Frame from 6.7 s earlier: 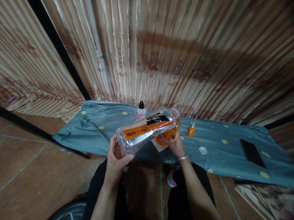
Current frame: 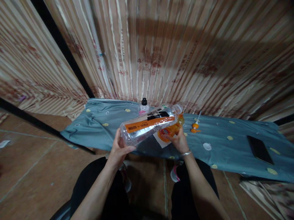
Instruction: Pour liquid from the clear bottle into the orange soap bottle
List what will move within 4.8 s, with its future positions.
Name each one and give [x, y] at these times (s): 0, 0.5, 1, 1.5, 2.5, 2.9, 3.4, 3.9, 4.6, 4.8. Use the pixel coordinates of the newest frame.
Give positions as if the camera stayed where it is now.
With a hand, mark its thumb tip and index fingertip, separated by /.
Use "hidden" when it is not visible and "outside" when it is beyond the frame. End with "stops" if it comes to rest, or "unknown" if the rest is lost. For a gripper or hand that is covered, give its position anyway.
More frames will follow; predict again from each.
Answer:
left hand: [135, 148]/[128, 125] [138, 149]/[129, 127] [134, 148]/[129, 129] [134, 146]/[130, 129] [133, 143]/[129, 127] stops

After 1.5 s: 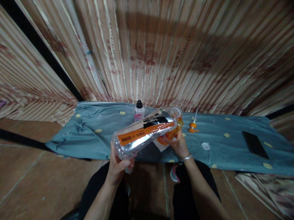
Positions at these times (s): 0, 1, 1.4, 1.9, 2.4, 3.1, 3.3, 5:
left hand: [129, 160]/[124, 138] [128, 156]/[124, 135] [126, 156]/[123, 138] [127, 158]/[124, 139] [127, 157]/[122, 134] [128, 154]/[119, 130] [127, 154]/[119, 130] [126, 158]/[118, 131]

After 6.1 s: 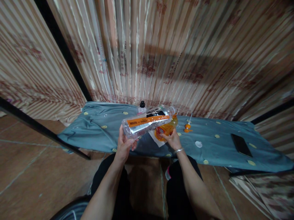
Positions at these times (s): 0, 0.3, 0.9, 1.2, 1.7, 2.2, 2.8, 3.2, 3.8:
left hand: [133, 139]/[126, 122] [133, 139]/[126, 122] [133, 138]/[127, 123] [133, 138]/[127, 123] [133, 138]/[128, 123] [133, 138]/[127, 123] [134, 138]/[132, 132] stops

